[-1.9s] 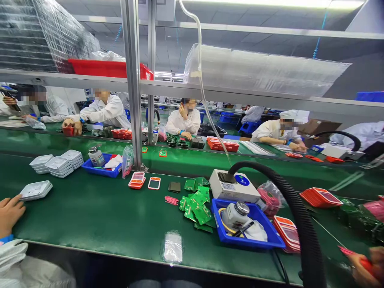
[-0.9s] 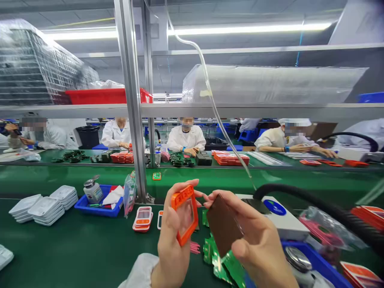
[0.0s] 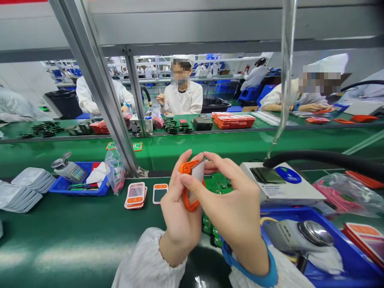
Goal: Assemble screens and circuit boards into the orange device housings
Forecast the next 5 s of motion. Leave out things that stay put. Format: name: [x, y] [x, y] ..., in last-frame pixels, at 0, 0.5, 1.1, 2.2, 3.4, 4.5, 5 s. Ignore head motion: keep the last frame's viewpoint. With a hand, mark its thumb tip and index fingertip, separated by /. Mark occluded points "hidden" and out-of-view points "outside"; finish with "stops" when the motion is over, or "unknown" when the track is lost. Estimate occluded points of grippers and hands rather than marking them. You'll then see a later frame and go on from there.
orange device housing: [191, 185] [187, 183] [186, 181] [180, 175] [143, 166] [190, 201] [200, 205]
LCD screen with white back: [197, 178] [191, 179] [188, 179] [179, 178] [143, 168] [189, 206] [200, 213]
pink connector strip: hidden hidden hidden hidden hidden [222, 180] [203, 191]
left hand: [179, 169]/[186, 154] [178, 169]/[182, 154] [178, 166]/[181, 152] [167, 158]/[176, 148] [141, 159]/[145, 149] [198, 183]/[189, 160] [210, 190]/[200, 169]
right hand: [187, 172]/[199, 155] [182, 172]/[191, 158] [180, 171]/[186, 164] [183, 181]/[181, 168] [193, 209]/[190, 216] [234, 184]/[229, 189] [226, 193]/[213, 196]

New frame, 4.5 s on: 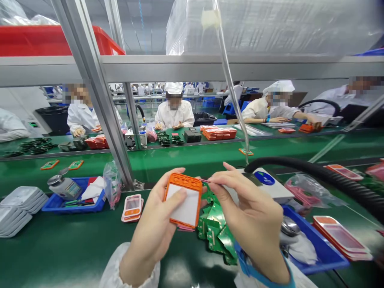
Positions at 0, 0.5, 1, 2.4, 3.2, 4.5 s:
orange device housing: [183, 201] [191, 203] [189, 201] [184, 199] [183, 200] [190, 192]
LCD screen with white back: [183, 205] [191, 210] [189, 208] [185, 205] [183, 206] [190, 196]
pink connector strip: [205, 182] [193, 192] [189, 191] [190, 188] [188, 191] [190, 181]
left hand: [188, 185]/[181, 169] [197, 190]/[190, 176] [194, 188]/[189, 174] [183, 180]/[183, 173] [184, 182]/[186, 175] [176, 172]/[199, 173]
right hand: [213, 184]/[209, 187] [210, 192]/[200, 195] [206, 194]/[197, 197] [205, 194]/[198, 196] [198, 192]/[197, 200] [194, 211]/[196, 171]

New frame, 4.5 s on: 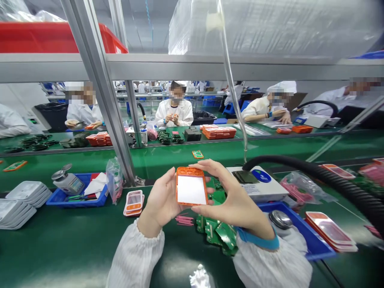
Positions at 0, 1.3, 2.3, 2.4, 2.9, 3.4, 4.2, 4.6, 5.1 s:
orange device housing: [191, 186] [166, 283] outside outside outside outside outside outside outside
LCD screen with white back: [191, 190] outside outside outside outside hidden hidden hidden outside
green circuit board: hidden [214, 223] outside outside outside outside outside outside hidden
left hand: [178, 167]/[200, 168] [160, 260]/[170, 260] outside/[192, 274] outside/[195, 279] outside outside outside outside/[173, 271] [161, 284]/[157, 272]
right hand: [194, 203]/[197, 166] [216, 240]/[208, 234] outside/[209, 263] outside/[219, 266] outside outside outside outside [234, 283]/[201, 285]

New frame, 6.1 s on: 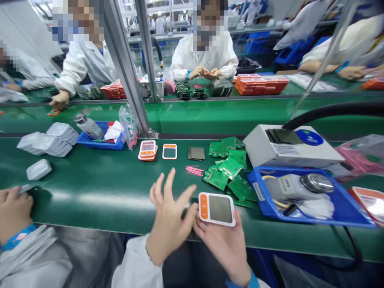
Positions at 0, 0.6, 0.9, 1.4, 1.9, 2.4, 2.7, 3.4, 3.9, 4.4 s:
orange device housing: [217, 209] [226, 229] [220, 224] [216, 220] hidden [172, 107] [192, 116] [167, 144] [177, 114] [181, 118]
LCD screen with white back: [220, 209] [223, 220] [223, 220] [234, 208] [200, 143] [210, 143] [223, 140] [215, 143] [210, 146] [203, 152]
orange device housing: [170, 151] [170, 151] [170, 151] [170, 151] [171, 149] [175, 157] [177, 153] [170, 155] stops
left hand: [190, 204]/[195, 188] [158, 149]/[148, 136] [154, 148]/[149, 135] [158, 147]/[152, 136] [174, 152]/[172, 144] [174, 149]/[176, 146] [179, 156]/[179, 148] [176, 152]/[184, 155] [173, 150]/[186, 153] [185, 159]/[198, 158]
right hand: [233, 207]/[209, 201] [239, 219]/[214, 214] [238, 218]/[212, 212] [249, 205]/[217, 199] [212, 137]/[194, 139] [222, 139]/[205, 137] [235, 137]/[215, 135] [175, 175]/[173, 168] [222, 142]/[202, 141] [211, 148]/[193, 145]

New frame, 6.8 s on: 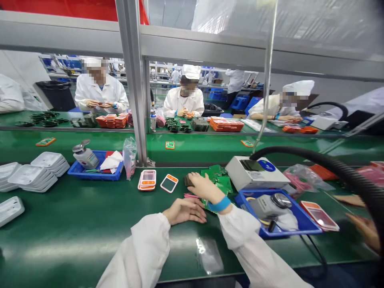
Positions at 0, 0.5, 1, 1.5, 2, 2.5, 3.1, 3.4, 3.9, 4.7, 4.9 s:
dark LCD screen: [188, 180] [190, 181] [176, 184] [195, 200] stops
left hand: [194, 208]/[203, 209] [195, 204]/[203, 208] [175, 181]/[183, 184] [192, 196]/[198, 198] [191, 195]/[195, 197] [190, 195]/[194, 197] [191, 196]/[196, 199] [191, 196]/[196, 199] [192, 195]/[198, 200] stops
right hand: [187, 184]/[185, 177] [200, 188]/[190, 188] [186, 192]/[176, 188] [195, 189]/[191, 184] stops

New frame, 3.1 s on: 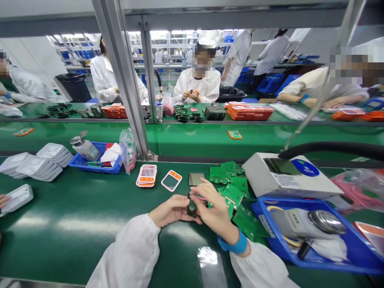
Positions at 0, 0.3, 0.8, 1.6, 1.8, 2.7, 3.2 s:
dark LCD screen: [193, 206] [192, 207] [192, 205] [192, 207] [192, 207] [191, 212] [184, 205]
left hand: [190, 201]/[196, 204] [190, 202]/[196, 205] [191, 201]/[198, 206] [190, 201]/[199, 206] [192, 204]/[199, 209] [189, 204]/[200, 216] [177, 195]/[197, 208]
right hand: [194, 194]/[189, 192] [195, 194]/[189, 192] [195, 194]/[189, 192] [194, 194]/[189, 193] [195, 195]/[189, 190] [194, 199]/[201, 197] [200, 201]/[212, 198]

